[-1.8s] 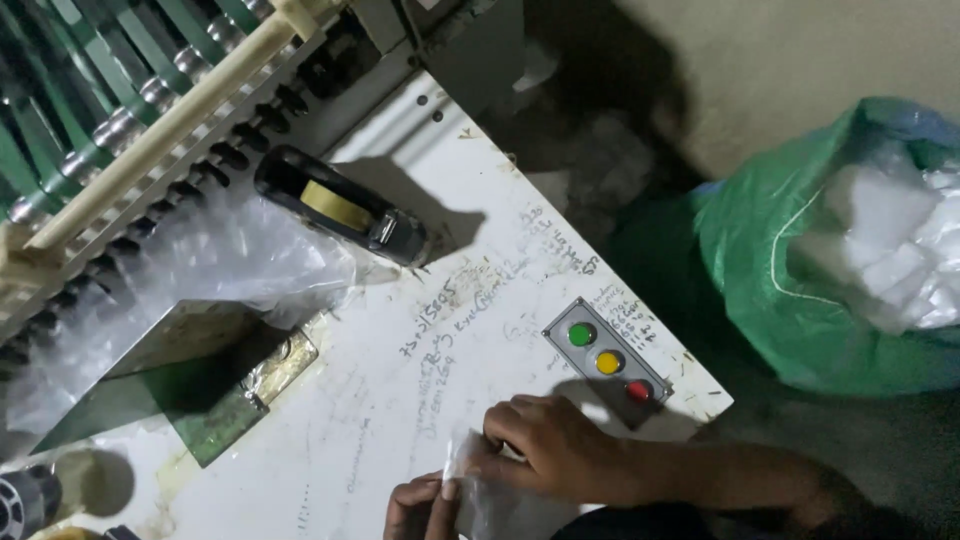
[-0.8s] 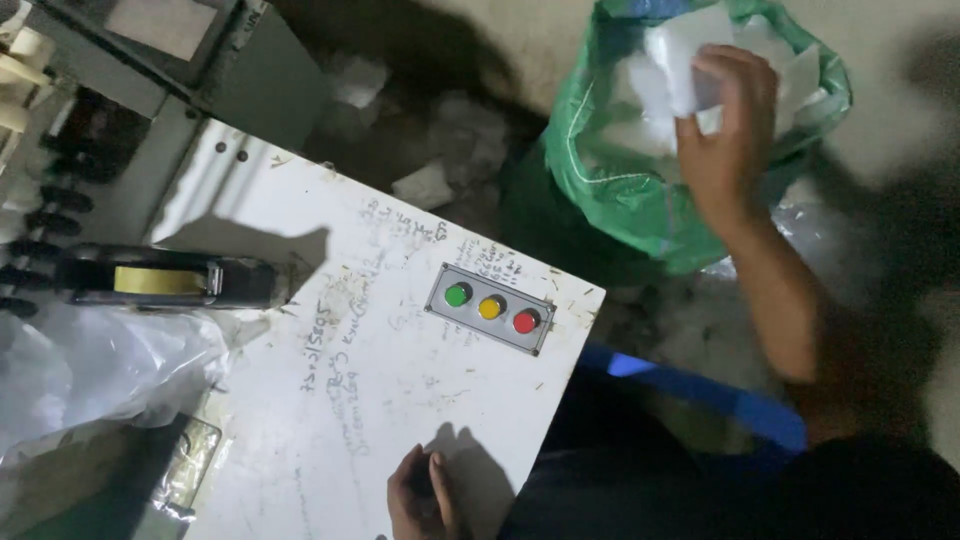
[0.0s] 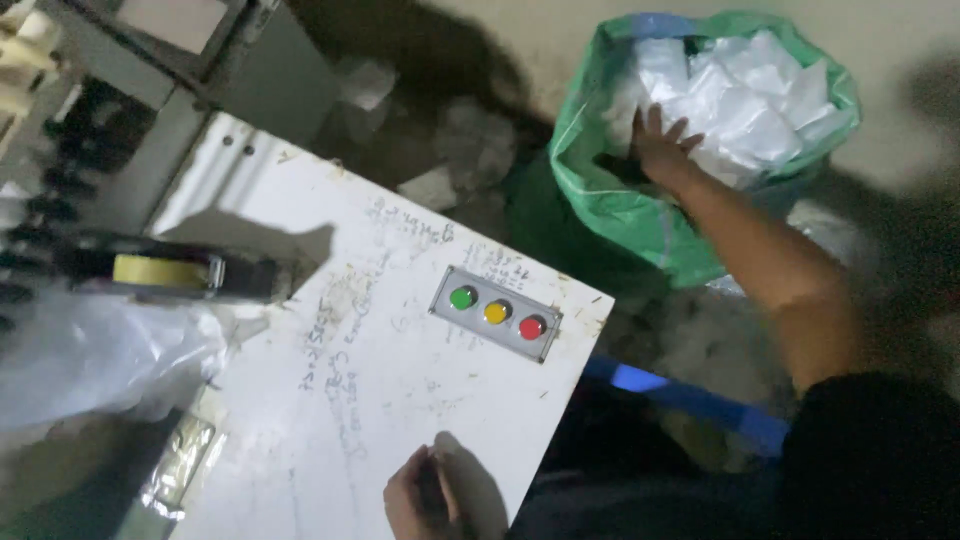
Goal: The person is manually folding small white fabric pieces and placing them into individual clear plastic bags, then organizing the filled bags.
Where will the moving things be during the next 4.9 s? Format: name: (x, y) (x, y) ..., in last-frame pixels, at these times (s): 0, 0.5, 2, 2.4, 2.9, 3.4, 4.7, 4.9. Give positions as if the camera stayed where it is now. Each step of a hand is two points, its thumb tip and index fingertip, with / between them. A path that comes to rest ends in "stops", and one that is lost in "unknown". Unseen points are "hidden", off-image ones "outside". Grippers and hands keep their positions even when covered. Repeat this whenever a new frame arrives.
stack of whitish plastic bags: (113, 357) (113, 357) (113, 357) (139, 319) (202, 306) (369, 337) outside outside
left hand: (440, 449)/(424, 448) (428, 473)/(419, 466) outside outside outside (271, 537)/outside outside outside
right hand: (594, 159)/(639, 109) (429, 289)/(413, 268) (258, 440)/(255, 402) (88, 335)/(133, 293) (229, 334)/(220, 278) (362, 354)/(353, 305) outside/(540, 528) outside/(474, 504)

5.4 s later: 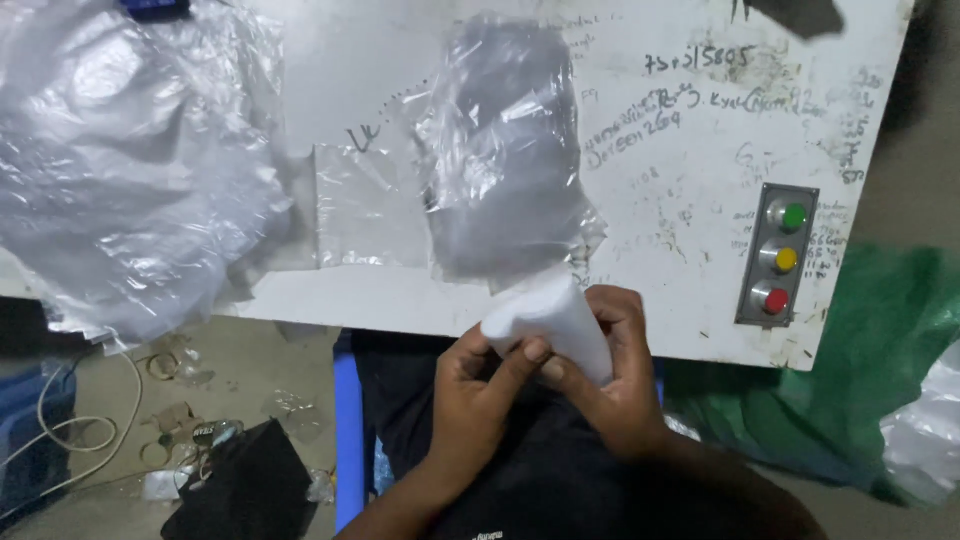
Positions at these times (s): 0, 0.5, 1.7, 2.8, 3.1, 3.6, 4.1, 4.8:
stack of whitish plastic bags: (552, 322) (591, 360) (582, 320) (515, 309) (454, 341) (482, 284) (525, 251) (601, 239)
single clear packing bag: (370, 207) (370, 207) (341, 234) (443, 330) (412, 317) (437, 270) (497, 254) (571, 249)
left hand: (541, 349)/(538, 338) (461, 526)/(505, 513) (338, 272)/(326, 274) (408, 288)/(427, 308) (422, 302)/(431, 312) (515, 307)/(511, 302) (587, 274)/(573, 267) (615, 295)/(640, 272)
right hand: (547, 359)/(566, 306) (603, 366)/(591, 365) (570, 341)/(579, 298) (512, 337)/(522, 299) (477, 357)/(458, 345) (529, 313)/(526, 264) (568, 325)/(551, 308) (643, 270)/(621, 266)

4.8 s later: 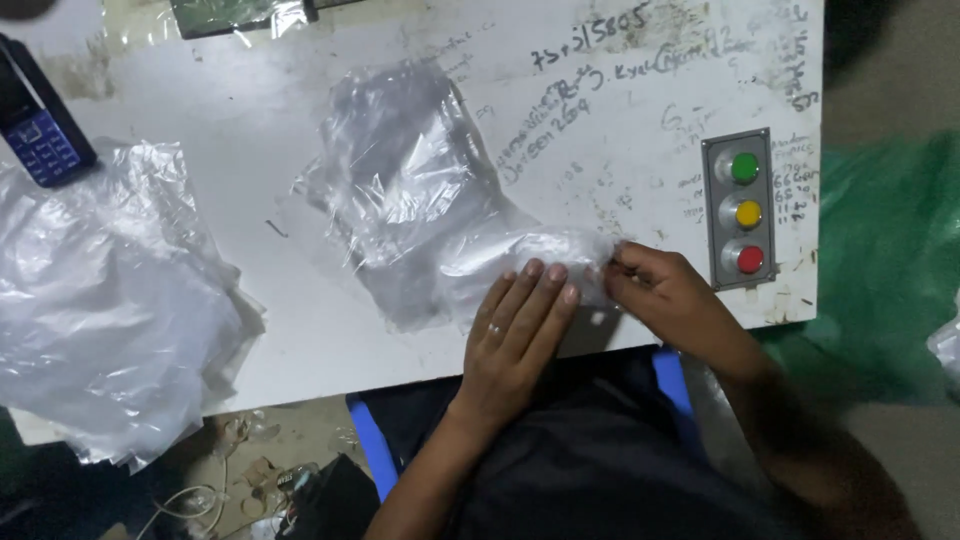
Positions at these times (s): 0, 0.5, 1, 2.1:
stack of whitish plastic bags: (525, 270) (564, 249) (572, 250) (586, 290)
single clear packing bag: (525, 267) (569, 240) (576, 241) (586, 286)
narrow crumpled clear plastic bag: (607, 270) (700, 85) (649, 72) (649, 72)
left hand: (563, 316)/(578, 289) (561, 272)/(550, 251) (581, 225)/(558, 222) (574, 271)/(563, 244)
right hand: (598, 273)/(581, 270) (707, 86)/(738, 24) (600, 334)/(630, 266) (596, 283)/(594, 236)

